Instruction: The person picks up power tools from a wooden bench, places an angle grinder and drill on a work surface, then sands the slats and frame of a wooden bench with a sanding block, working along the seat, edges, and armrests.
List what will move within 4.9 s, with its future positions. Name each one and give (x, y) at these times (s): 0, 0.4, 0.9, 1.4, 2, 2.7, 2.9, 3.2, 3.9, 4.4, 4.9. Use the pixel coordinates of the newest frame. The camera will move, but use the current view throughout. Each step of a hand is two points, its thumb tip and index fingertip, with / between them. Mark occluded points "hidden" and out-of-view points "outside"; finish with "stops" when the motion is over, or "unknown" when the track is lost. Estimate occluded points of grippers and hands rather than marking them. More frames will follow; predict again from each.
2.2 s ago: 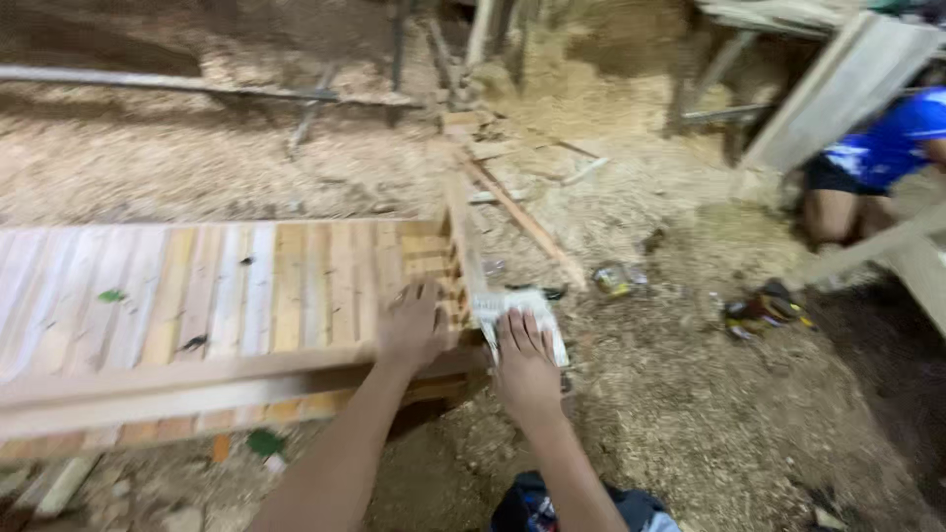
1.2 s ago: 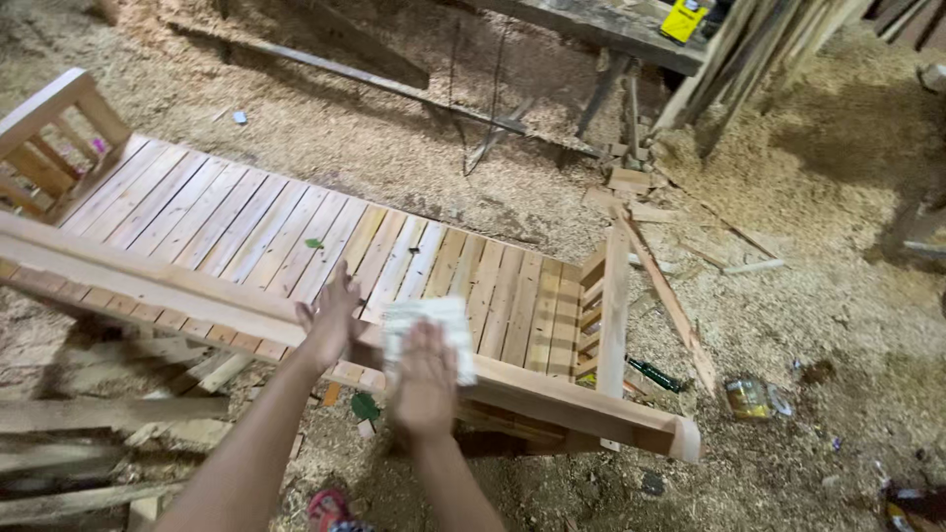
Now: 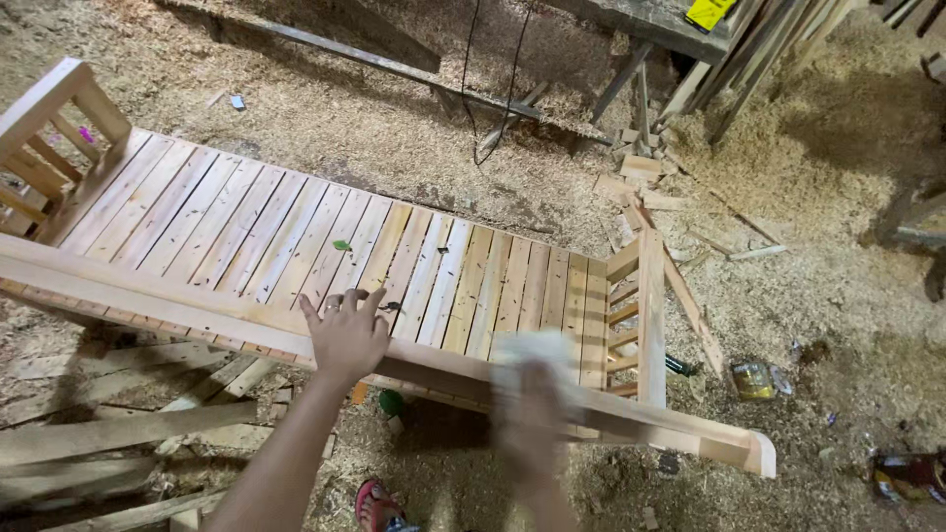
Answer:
white printed sandpaper sheet: (534, 369) (624, 386) (408, 351) (683, 419) (672, 416) (643, 387) (673, 414) (647, 405) (562, 367) (543, 368) (640, 399)
left hand: (378, 314)/(374, 284) (376, 307)/(368, 284) (359, 292)/(355, 270) (389, 327)/(386, 291) (557, 350)/(554, 320) (562, 357)/(544, 324) (562, 356)/(546, 323) (562, 357)/(545, 325) (489, 366)/(492, 336) (449, 394)/(448, 360) (483, 368)/(481, 340)
right hand: (518, 395)/(516, 358) (588, 409)/(583, 379) (403, 388)/(396, 354) (630, 426)/(628, 397) (651, 448)/(656, 406) (647, 402)/(644, 401) (647, 412)/(649, 390) (627, 413)/(625, 388) (547, 411)/(527, 382) (543, 419)/(513, 385) (641, 431)/(628, 398)

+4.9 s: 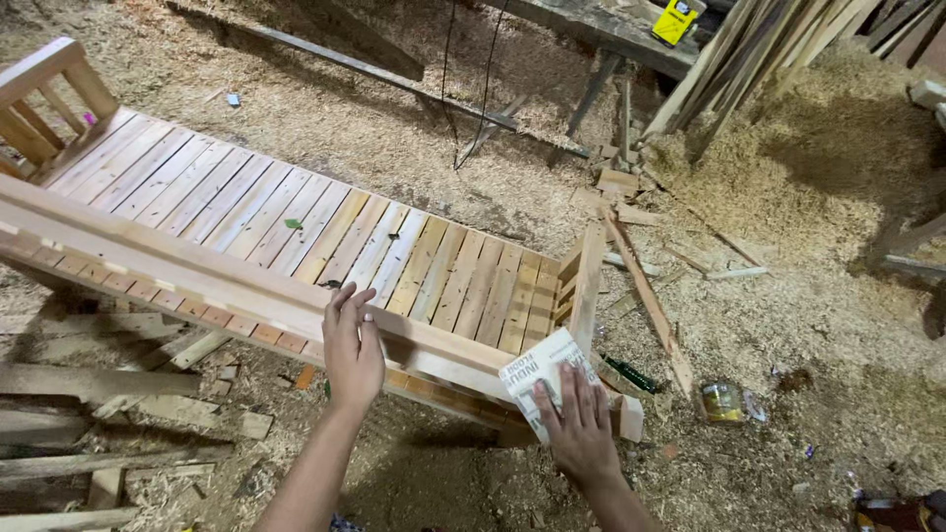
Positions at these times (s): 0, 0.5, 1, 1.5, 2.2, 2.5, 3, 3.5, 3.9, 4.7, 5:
white printed sandpaper sheet: (548, 378) (351, 296) (190, 229) (186, 243) (235, 256) (228, 256) (208, 245) (214, 243) (207, 231) (157, 215) (250, 269)
left hand: (366, 318)/(370, 292) (233, 335)/(230, 308) (119, 280)/(116, 262) (102, 256)/(117, 251) (109, 266)/(143, 257) (88, 283)/(108, 275) (51, 318)/(73, 305) (52, 264)/(79, 249) (74, 263)/(105, 249) (69, 244)/(86, 233) (32, 262)/(47, 257)
right hand: (549, 413)/(534, 375) (343, 331)/(332, 284) (169, 258)/(166, 212) (203, 282)/(169, 242) (250, 305)/(208, 254) (248, 304)/(208, 261) (226, 289)/(190, 260) (221, 280)/(180, 249) (224, 275)/(182, 253) (183, 263)/(147, 212) (277, 311)/(234, 274)

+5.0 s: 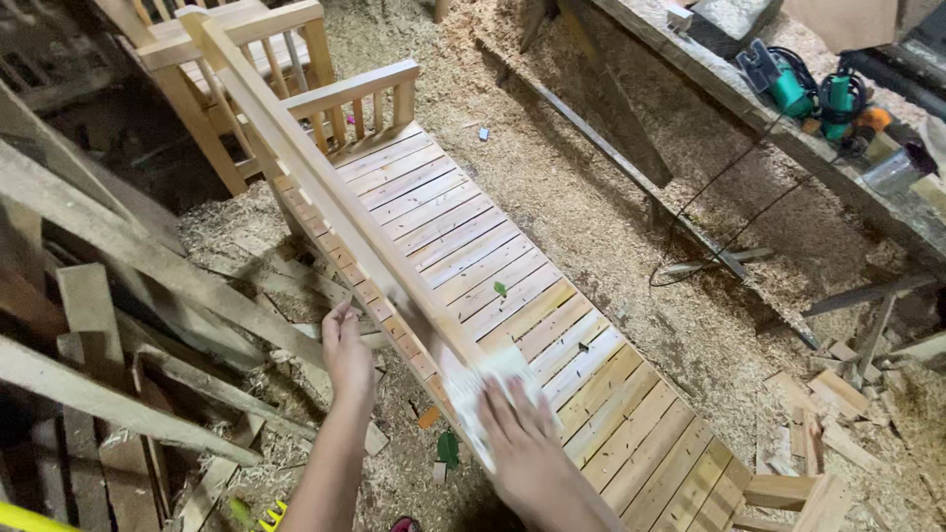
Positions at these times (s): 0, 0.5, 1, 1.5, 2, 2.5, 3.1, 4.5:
white printed sandpaper sheet: (497, 392) (553, 458) (529, 423) (493, 366) (522, 424) (495, 370) (481, 353) (308, 137)
left hand: (353, 313)/(358, 302) (397, 324)/(401, 310) (445, 344)/(440, 329) (432, 372)/(425, 355) (443, 401)/(437, 381) (425, 409)/(418, 386) (420, 404)/(425, 385) (311, 271)/(323, 265)
right hand: (504, 451)/(482, 388) (552, 512)/(529, 435) (547, 489)/(522, 425) (487, 416)/(483, 353) (524, 451)/(532, 396) (479, 419)/(488, 358) (504, 426)/(488, 388) (298, 172)/(292, 122)

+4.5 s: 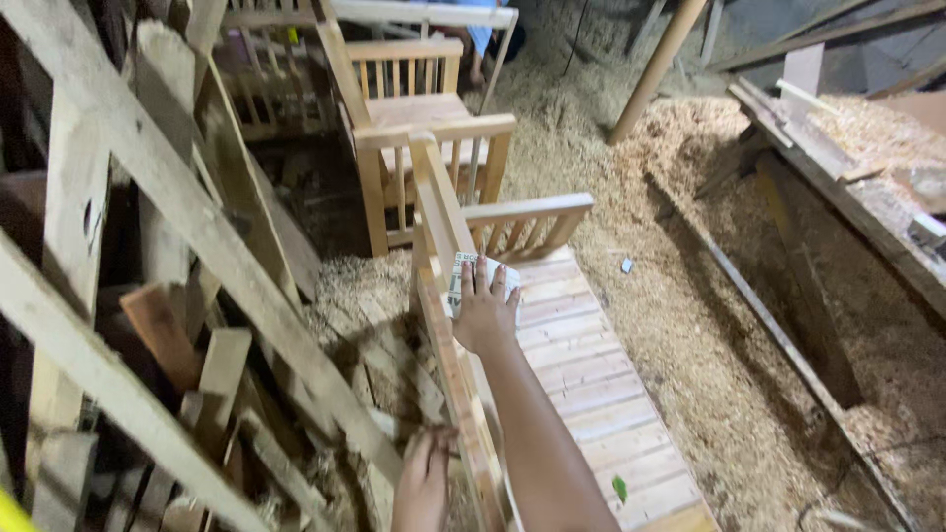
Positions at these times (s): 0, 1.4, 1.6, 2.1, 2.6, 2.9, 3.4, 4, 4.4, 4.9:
white printed sandpaper sheet: (482, 284) (535, 453) (536, 459) (496, 349) (541, 448) (506, 374) (535, 464) (553, 488) (542, 499) (537, 459)
left hand: (438, 441)/(450, 431) (426, 380)/(433, 368) (437, 365)/(445, 353) (435, 385)/(447, 370) (458, 419)/(470, 409) (459, 432)/(469, 418) (451, 411)/(468, 401) (474, 406)/(490, 396) (448, 403)/(468, 393) (463, 397)/(464, 379)
right hand: (459, 316)/(472, 264) (519, 504)/(513, 420) (517, 512)/(520, 429) (478, 386)/(486, 333) (524, 511)/(533, 427) (493, 410)/(520, 370) (515, 464)/(540, 418) (544, 517)/(563, 470) outside/(518, 506) outside

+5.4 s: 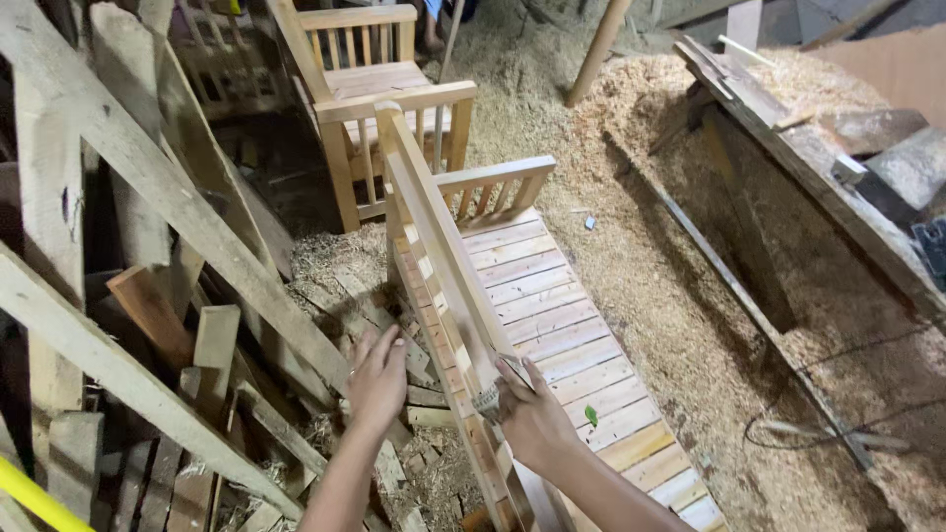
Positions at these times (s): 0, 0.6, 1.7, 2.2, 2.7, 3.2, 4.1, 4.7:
white printed sandpaper sheet: (503, 390) (470, 328) (479, 295) (454, 253) (431, 215) (411, 181) (438, 288) (418, 227)
left hand: (405, 336)/(399, 323) (412, 327)/(403, 315) (495, 307)/(457, 278) (448, 244)/(432, 236) (432, 227)/(433, 241) (444, 191)/(425, 165) (446, 302)/(459, 274) (452, 236)/(436, 212)
right hand: (504, 427)/(498, 401) (462, 381)/(452, 371) (528, 251)/(519, 259) (511, 265)/(502, 269) (501, 277)/(487, 281) (486, 273)/(486, 275) (502, 279)/(507, 264) (508, 280)/(510, 266)

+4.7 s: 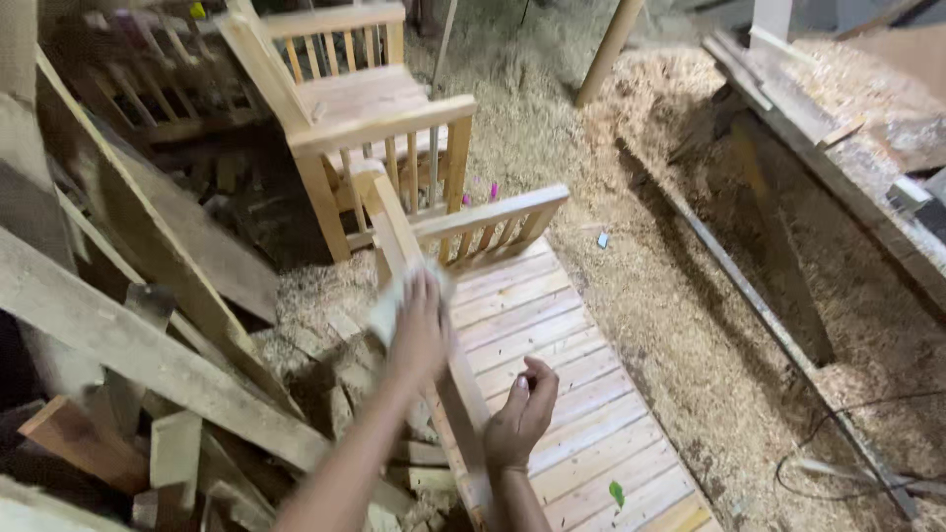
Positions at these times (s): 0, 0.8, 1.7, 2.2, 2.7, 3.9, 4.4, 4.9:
white printed sandpaper sheet: (409, 301) (432, 335) (420, 297) (389, 216) (377, 217) (395, 275) (397, 236) (394, 218)
left hand: (451, 312)/(431, 280) (468, 351)/(457, 314) (422, 321)/(413, 286) (427, 223)/(407, 198) (411, 223)/(395, 197) (428, 281)/(419, 255) (429, 242)/(416, 213) (409, 233)/(408, 232)
right hand: (522, 380)/(524, 359) (524, 383)/(527, 362) (443, 324)/(458, 323) (440, 290)/(448, 315) stops

